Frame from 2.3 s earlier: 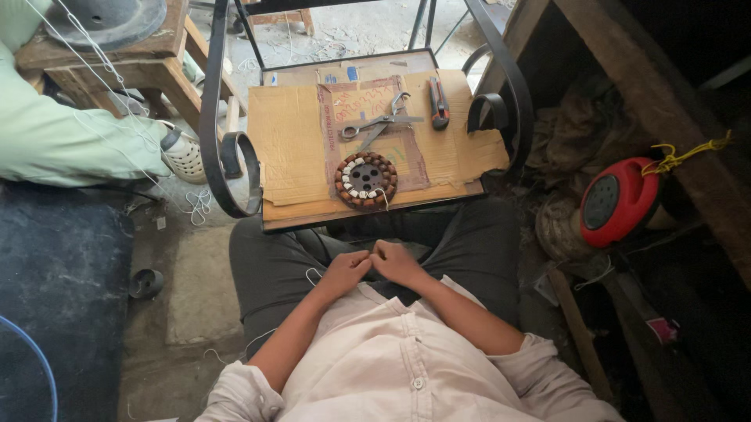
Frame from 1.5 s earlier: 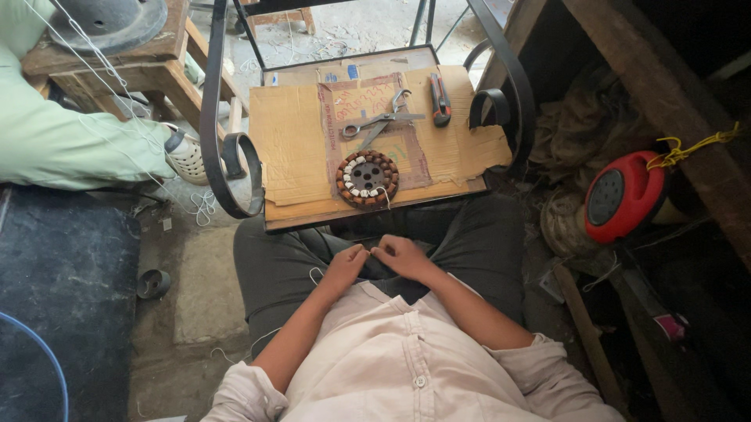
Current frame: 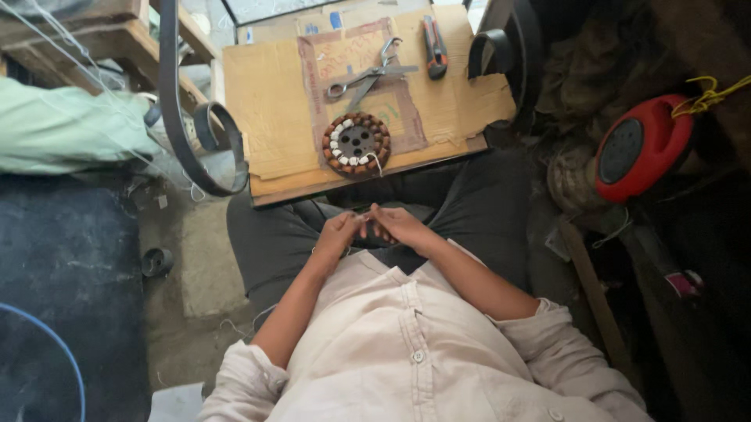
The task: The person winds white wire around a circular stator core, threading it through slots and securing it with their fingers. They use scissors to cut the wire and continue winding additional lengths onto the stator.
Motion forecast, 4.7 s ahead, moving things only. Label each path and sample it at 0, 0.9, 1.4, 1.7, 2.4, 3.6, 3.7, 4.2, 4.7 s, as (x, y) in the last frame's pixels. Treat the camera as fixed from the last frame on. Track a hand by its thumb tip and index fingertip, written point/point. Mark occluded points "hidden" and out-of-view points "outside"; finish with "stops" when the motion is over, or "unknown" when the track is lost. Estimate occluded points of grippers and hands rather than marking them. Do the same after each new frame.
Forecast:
long white wire: (315, 251) (317, 249) (317, 249) (316, 250) (358, 232) (315, 250) (314, 249) (315, 250) (344, 251)
left hand: (359, 219)/(358, 235) (373, 232)/(357, 241) (374, 237)/(361, 243) (369, 231)/(355, 239) (348, 229)/(360, 205) (370, 222)/(369, 232) (371, 224)/(369, 233) (374, 226)/(361, 235) (351, 209)/(354, 221)
right hand: (374, 209)/(366, 226) (369, 219)/(372, 235) (371, 218)/(371, 236) (374, 216)/(379, 231) (374, 214)/(385, 228) (376, 208)/(385, 229) (376, 208)/(386, 229) (384, 201)/(393, 220) (384, 202)/(387, 219)

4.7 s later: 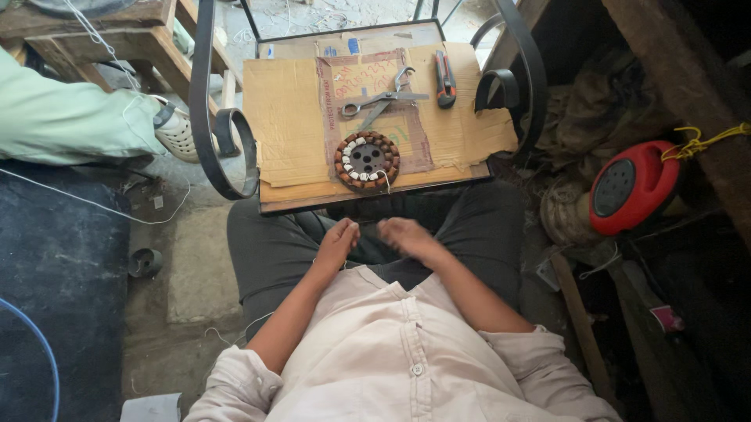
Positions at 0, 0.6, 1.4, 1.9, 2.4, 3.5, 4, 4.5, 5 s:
long white wire: (345, 265) (315, 260) (318, 263) (378, 234) (289, 248) (260, 302) (159, 333) (272, 337) (195, 321)
left hand: (355, 224)/(357, 236) (373, 242)/(367, 252) (369, 237)/(369, 246) (372, 242)/(367, 252) (151, 296)/(149, 314) (85, 334)/(89, 328) (42, 367)/(7, 347) (245, 305)/(239, 285) (382, 207)/(381, 161)
right hand: (387, 220)/(388, 236) (377, 226)/(387, 248) (377, 228)/(379, 247) (407, 200)/(405, 213) (450, 193)/(447, 205) (533, 212)/(526, 211) (502, 210)/(509, 229) (421, 246)/(420, 236) (427, 245)/(420, 242)

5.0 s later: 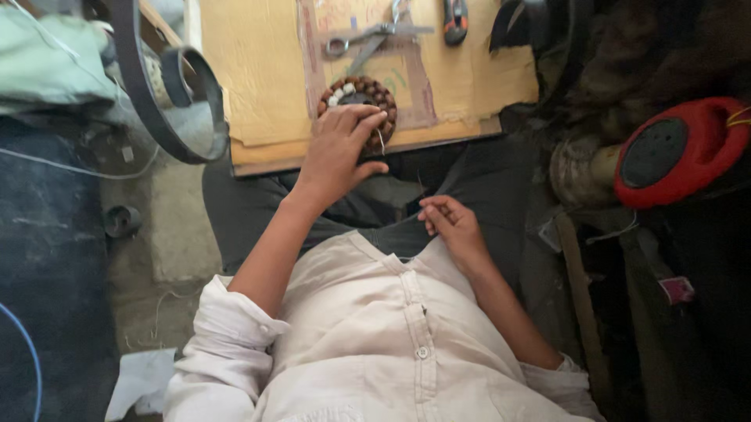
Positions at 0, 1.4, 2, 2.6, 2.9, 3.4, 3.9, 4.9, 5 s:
long white wire: (176, 295) (300, 256) (361, 301) (366, 290) (307, 251) (258, 297) (383, 258) (257, 241) (253, 242)
left hand: (383, 171)/(383, 115) outside (332, 276)/(334, 286) (363, 303)/(359, 288) (169, 261)/(177, 263) (66, 314)/(50, 310) (325, 321)/(311, 266) (175, 267)/(168, 263) (174, 268)/(167, 264)
right hand: (430, 210)/(422, 206) (620, 231)/(603, 246) (393, 299)/(391, 308) (388, 288)/(392, 293) (484, 239)/(475, 255) (607, 170)/(584, 196) (378, 245)/(380, 243) (413, 226)/(394, 198) (414, 221)/(397, 197)

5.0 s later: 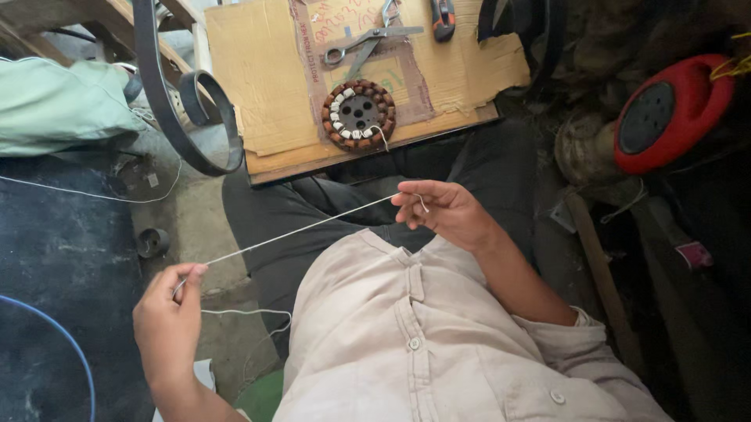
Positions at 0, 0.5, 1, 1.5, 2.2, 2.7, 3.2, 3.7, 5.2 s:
long white wire: (270, 241) (306, 269) (285, 275) (286, 273) (281, 279) stops
left hand: (201, 272)/(195, 268) (294, 251)/(276, 228) (398, 206)/(404, 206) (398, 207)/(393, 218) (397, 210)/(403, 215) (394, 211)/(399, 219) stops
right hand: (420, 210)/(401, 188) (396, 217)/(388, 216) (403, 212)/(402, 207) (404, 210)/(397, 204) (406, 209)/(407, 198) (405, 175)/(408, 168) (382, 173)/(387, 171) (385, 174)/(392, 174) (355, 136)/(363, 133)

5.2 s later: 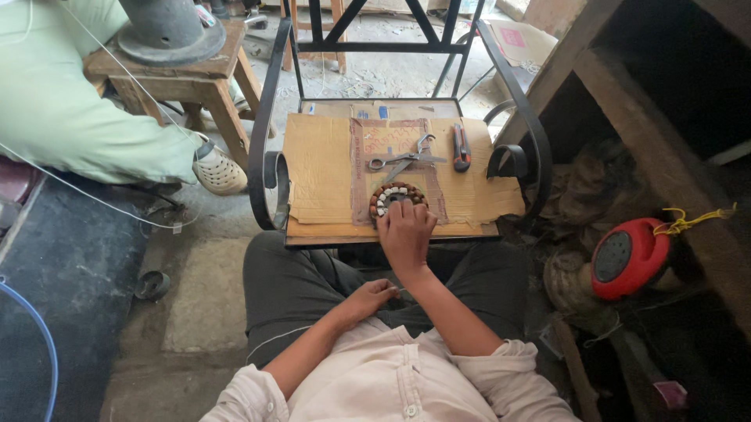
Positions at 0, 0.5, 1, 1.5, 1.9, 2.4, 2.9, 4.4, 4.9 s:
long white wire: (279, 336) (280, 337) (276, 337) (273, 339) (298, 315) (306, 306) (308, 305) (408, 245) (416, 227)
left hand: (396, 289)/(398, 298) (383, 270)/(385, 273) (382, 270)/(385, 268) (382, 254)/(382, 252) (399, 249)/(398, 243) (396, 252)/(404, 241) (396, 252)/(405, 242) (409, 250)/(412, 233) (408, 229)/(407, 224)
right hand: (385, 215)/(392, 214) (398, 248)/(402, 246) (406, 252)/(410, 248) (410, 255)/(415, 252) (408, 251)/(413, 247) (408, 252)/(413, 248) (407, 252)/(413, 247) (416, 247)/(422, 243) (423, 231)/(429, 228)

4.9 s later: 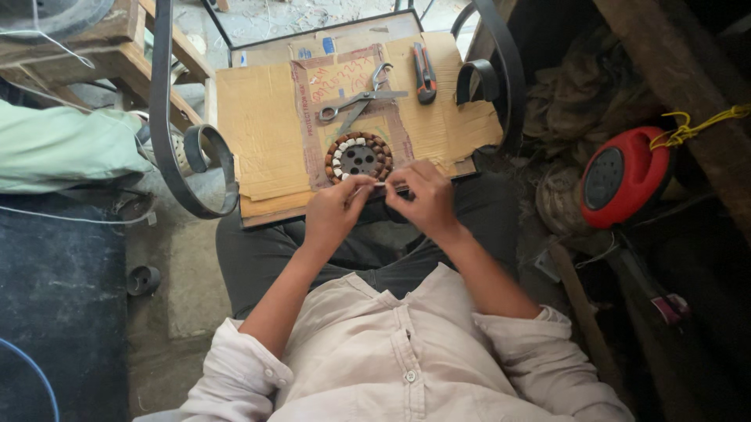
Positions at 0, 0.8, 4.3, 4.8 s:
long white wire: (379, 184) (366, 164) hidden (323, 222)
left hand: (371, 187)/(370, 181) (372, 167)/(366, 154) unknown
right hand: (388, 187)/(393, 183) (371, 170)/(374, 160) unknown

